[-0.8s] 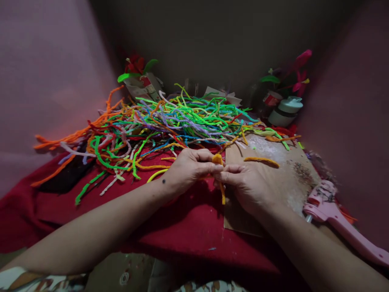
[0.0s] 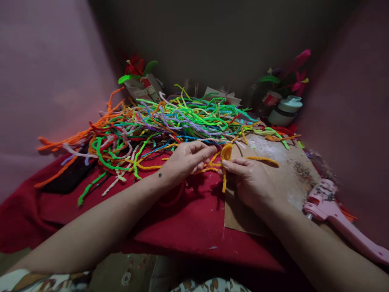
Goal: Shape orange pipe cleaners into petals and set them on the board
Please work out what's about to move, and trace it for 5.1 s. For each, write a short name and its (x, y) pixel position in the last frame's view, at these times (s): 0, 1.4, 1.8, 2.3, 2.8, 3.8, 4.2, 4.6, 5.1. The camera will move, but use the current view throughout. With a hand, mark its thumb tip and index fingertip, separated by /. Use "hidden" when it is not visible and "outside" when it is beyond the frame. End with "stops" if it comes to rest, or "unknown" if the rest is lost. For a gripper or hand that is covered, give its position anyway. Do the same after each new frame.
orange pipe cleaner: (226, 160) (226, 162) (229, 161) (229, 160) (228, 160) (262, 155) (260, 159) stops
orange pipe cleaner: (155, 167) (155, 167) (155, 167) (155, 167) (155, 167) (155, 167) (155, 167) (192, 165) (205, 160)
left hand: (218, 152)/(216, 159) (220, 169)/(220, 172) (219, 165)/(220, 169) (217, 172)/(216, 174) (216, 154)/(218, 171) (265, 151)/(252, 156) (238, 155)/(236, 156) (204, 171)/(201, 171) (212, 166)/(209, 169)
right hand: (222, 165)/(223, 171) (222, 168)/(227, 175) (224, 165)/(230, 173) (223, 166)/(231, 174) (227, 161)/(234, 171) (204, 208)/(215, 216) (207, 222)/(221, 225) (205, 228)/(217, 231) (219, 164)/(209, 170)

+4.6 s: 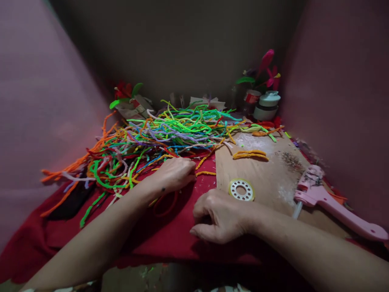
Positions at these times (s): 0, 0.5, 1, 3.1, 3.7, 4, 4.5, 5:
orange pipe cleaner: (179, 173) (183, 167) (188, 158) stops
scissors with red and yellow handles: (169, 197) (169, 197) (169, 197) (157, 207) (186, 172) (187, 171) (188, 172) (189, 174)
left hand: (195, 177)/(193, 177) (197, 171)/(196, 175) (196, 161)/(191, 169) (156, 210)/(167, 201) (175, 182)/(186, 163) (174, 182)/(185, 164) (174, 183)/(186, 167) (176, 184)/(186, 178)
right hand: (196, 232)/(208, 233) (201, 168)/(195, 175) (237, 130)/(237, 147) (221, 148)/(223, 148) (220, 148)/(221, 149) (219, 150)/(219, 151) stops

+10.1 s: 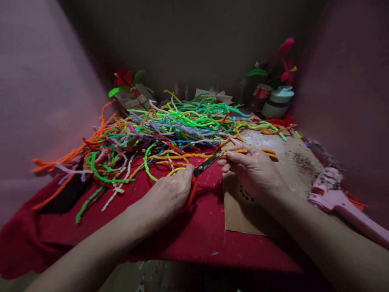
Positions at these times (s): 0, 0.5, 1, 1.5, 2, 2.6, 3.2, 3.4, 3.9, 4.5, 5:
orange pipe cleaner: (199, 155) (199, 154) (201, 153) (201, 159) (203, 146) (212, 150) (215, 182) (211, 187) (206, 159) (204, 163) (204, 157)
scissors with red and yellow handles: (196, 173) (196, 173) (188, 190) (189, 193) stops
left hand: (183, 183)/(192, 173) (183, 183)/(192, 172) (184, 195)/(187, 191) (200, 157)/(203, 159) (182, 136)/(184, 137) (184, 137)/(191, 139) (214, 129)/(217, 138) (229, 145)/(220, 159) (194, 127)/(195, 132) (195, 127)/(196, 133) (199, 127)/(202, 132)
right hand: (226, 153)/(230, 152) (226, 153)/(231, 152) (230, 149)/(233, 149) (227, 158)/(227, 155) (237, 144)/(234, 148) (236, 142)/(230, 139) (212, 169)/(215, 178) (212, 176)/(218, 189) (214, 163)/(214, 169) (214, 167)/(210, 167) (209, 176)/(212, 179)

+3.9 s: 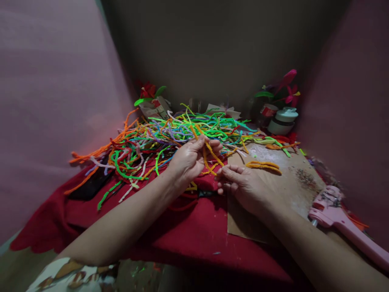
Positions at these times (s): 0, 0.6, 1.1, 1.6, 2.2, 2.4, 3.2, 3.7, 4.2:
orange pipe cleaner: (215, 165) (213, 168) (213, 162) (218, 151) (218, 153) (218, 155) (222, 161) (226, 161) (225, 172)
left hand: (207, 137)/(208, 141) (208, 137)/(209, 142) (212, 137)/(214, 142) (227, 159)/(225, 165) (226, 159)/(224, 162) (224, 156)/(220, 160) (228, 162)/(221, 167) (226, 161)/(224, 164) (225, 168)/(225, 168)
right hand: (222, 169)/(221, 174) (222, 172)/(218, 172) (216, 179)/(218, 183) (224, 167)/(223, 175) (221, 171)/(222, 175) (219, 173)/(224, 179) (223, 171)/(220, 177) (228, 170)/(225, 174) (228, 174)/(230, 180)

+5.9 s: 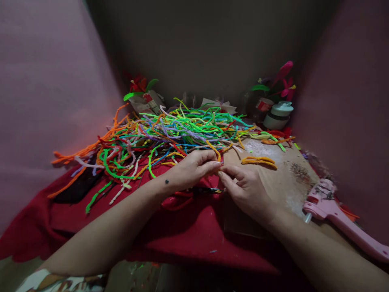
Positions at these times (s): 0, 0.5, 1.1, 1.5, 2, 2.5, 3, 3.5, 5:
orange pipe cleaner: (219, 162) (216, 162) (219, 172) (218, 172) (216, 175) (219, 176) (217, 177) (219, 178) (226, 164)
left hand: (223, 164)/(213, 172) (218, 166)/(211, 173) (218, 168)/(214, 173) (214, 165)/(213, 168) (215, 164)/(217, 167) (218, 160)/(216, 166) (221, 161)/(217, 169) (225, 161)/(218, 168) (224, 178)/(231, 181)
right hand: (220, 174)/(218, 183) (220, 166)/(216, 172) (220, 169)/(218, 178) (215, 171)/(216, 179) (214, 170)/(210, 174) (213, 172)/(215, 180) (209, 176)/(214, 183) (215, 170)/(217, 178) (226, 168)/(228, 163)

